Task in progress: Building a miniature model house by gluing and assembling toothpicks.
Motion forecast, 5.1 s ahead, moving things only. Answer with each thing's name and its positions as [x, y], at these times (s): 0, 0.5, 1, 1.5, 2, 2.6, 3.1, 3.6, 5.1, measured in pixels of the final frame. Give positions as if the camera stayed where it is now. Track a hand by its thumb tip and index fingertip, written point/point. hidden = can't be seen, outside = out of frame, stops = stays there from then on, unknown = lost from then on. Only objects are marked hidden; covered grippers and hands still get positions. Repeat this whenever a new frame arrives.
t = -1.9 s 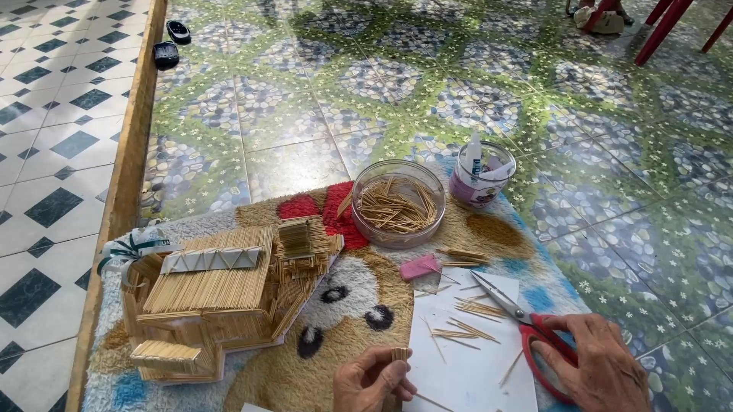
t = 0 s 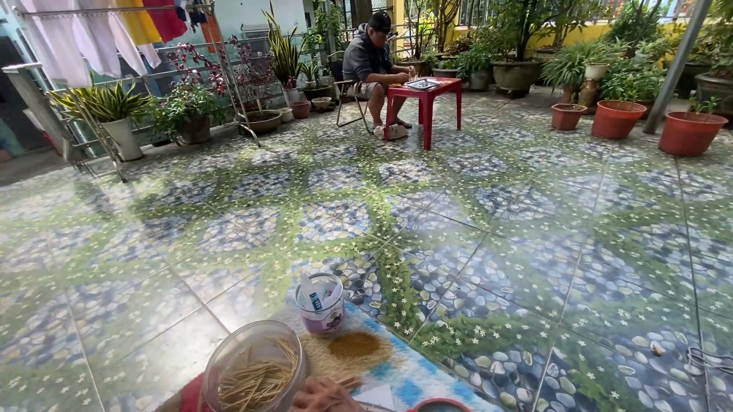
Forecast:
right hand: [297, 409]/[291, 410] outside outside outside outside outside outside outside outside

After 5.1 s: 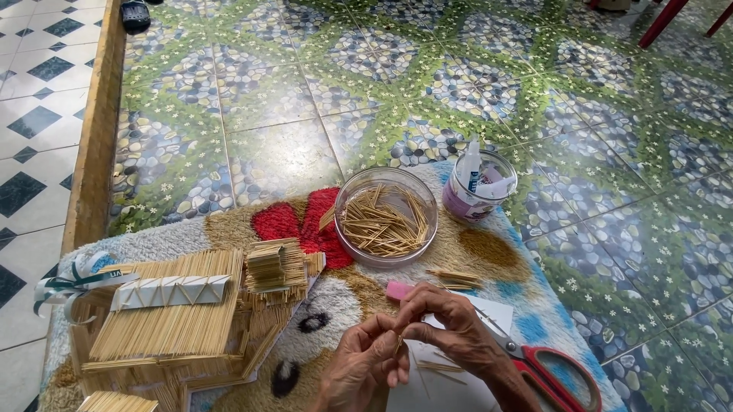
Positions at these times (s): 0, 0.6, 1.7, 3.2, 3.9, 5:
pink sanding block: [400, 291] [404, 295] [399, 294] [389, 305] [407, 286] [398, 308]
small flat bundle of toothpicks: [397, 332] [390, 315] [378, 308] [380, 317] [380, 309] [380, 318]
left hand: [392, 335]/[398, 331] [389, 332]/[388, 314] [379, 318]/[382, 301] [388, 321]/[395, 310] [386, 323]/[388, 304] [388, 321]/[392, 320]
right hand: [401, 336]/[401, 328] [400, 315]/[401, 283] [399, 312]/[401, 287] [394, 322]/[385, 304] [409, 307]/[399, 289] [409, 310]/[400, 294]

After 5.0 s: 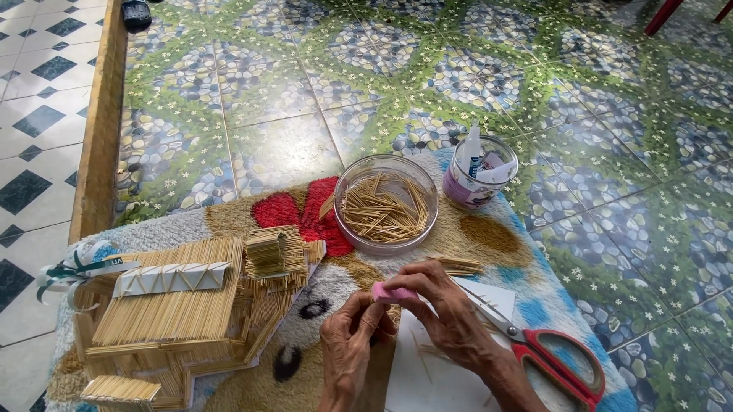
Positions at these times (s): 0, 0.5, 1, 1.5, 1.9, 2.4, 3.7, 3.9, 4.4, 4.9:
pink sanding block: [394, 294] [403, 281] [398, 287] [400, 287] [391, 281] [391, 281] [387, 282] [393, 277] [384, 292] [376, 297]
small flat bundle of toothpicks: [377, 304] [379, 302] [378, 305] [376, 300] [382, 306] [390, 313] [366, 290] [366, 295] [373, 305] hidden
left hand: [385, 308]/[389, 306] [386, 310]/[390, 313] [386, 314]/[389, 311] [380, 308]/[384, 305] [389, 314]/[386, 299] [386, 315]/[394, 299] [371, 306]/[370, 290] [377, 306]/[378, 297] [384, 311]/[381, 295] [383, 311]/[379, 307]
right hand: [405, 296]/[396, 280] [405, 299]/[397, 282] [405, 300]/[397, 284] [408, 299]/[400, 284] [389, 313]/[382, 294] [397, 314]/[395, 308] [392, 307]/[389, 275] [397, 302]/[396, 270] [391, 302]/[384, 279] [391, 303]/[383, 282]

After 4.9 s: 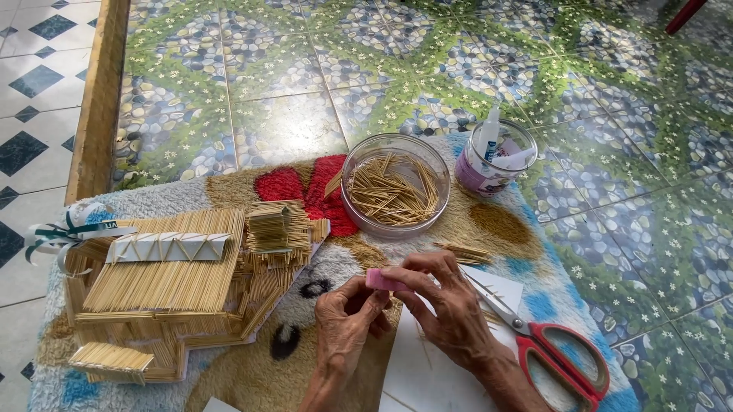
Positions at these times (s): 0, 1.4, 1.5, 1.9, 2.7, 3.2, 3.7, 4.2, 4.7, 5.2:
pink sanding block: [385, 280] [394, 280] [407, 263] [395, 271] [403, 261] stops
small flat bundle of toothpicks: hidden [379, 290] [378, 284] [378, 284] [393, 293] [395, 292] [393, 291] [398, 282] [398, 292] [390, 279]
left hand: [390, 296]/[387, 291] [388, 294]/[385, 285] [387, 296]/[386, 285] [385, 298]/[385, 284] [395, 300]/[394, 283] [398, 302]/[396, 286] [401, 304]/[399, 289] [397, 306]/[392, 278] [405, 301]/[397, 280] [380, 286]/[377, 266]
right hand: [400, 288]/[394, 265] [405, 291]/[398, 266] [409, 285]/[405, 259] [405, 286]/[401, 260] [396, 292]/[396, 278] [402, 284]/[401, 279] [392, 290]/[392, 278] [408, 279]/[410, 269] [403, 285]/[400, 274] [402, 286]/[399, 276]

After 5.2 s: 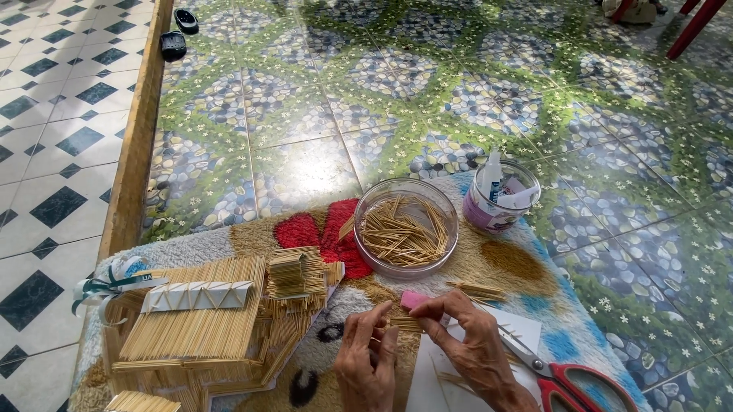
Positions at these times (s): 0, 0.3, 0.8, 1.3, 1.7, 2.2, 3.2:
small flat bundle of toothpicks: [403, 322] [402, 328] [416, 356] [435, 395] outside outside outside
left hand: [394, 329]/[390, 308] [408, 334]/[403, 322] [411, 341]/[410, 333] [430, 395]/[430, 391] outside outside outside
right hand: [416, 329]/[412, 319] [413, 333]/[408, 325] [410, 330]/[408, 319] [507, 289]/[487, 280] [359, 371]/[354, 364] [297, 360]/[294, 361] [312, 359]/[311, 358]

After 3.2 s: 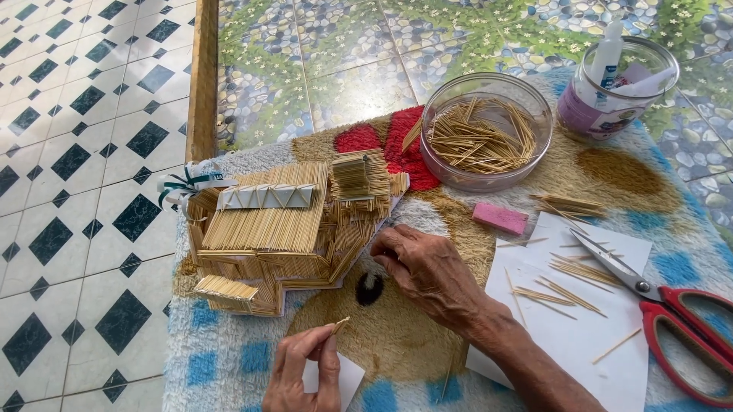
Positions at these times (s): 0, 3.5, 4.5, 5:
small flat bundle of toothpicks: [340, 324] [324, 325] [304, 366] [289, 370]
left hand: [334, 347]/[329, 333] outside [214, 383]/[229, 379] [293, 382]/[282, 379]
right hand: [379, 261]/[379, 260] [338, 319]/[337, 313] [314, 355]/[312, 354] [295, 366]/[293, 359]

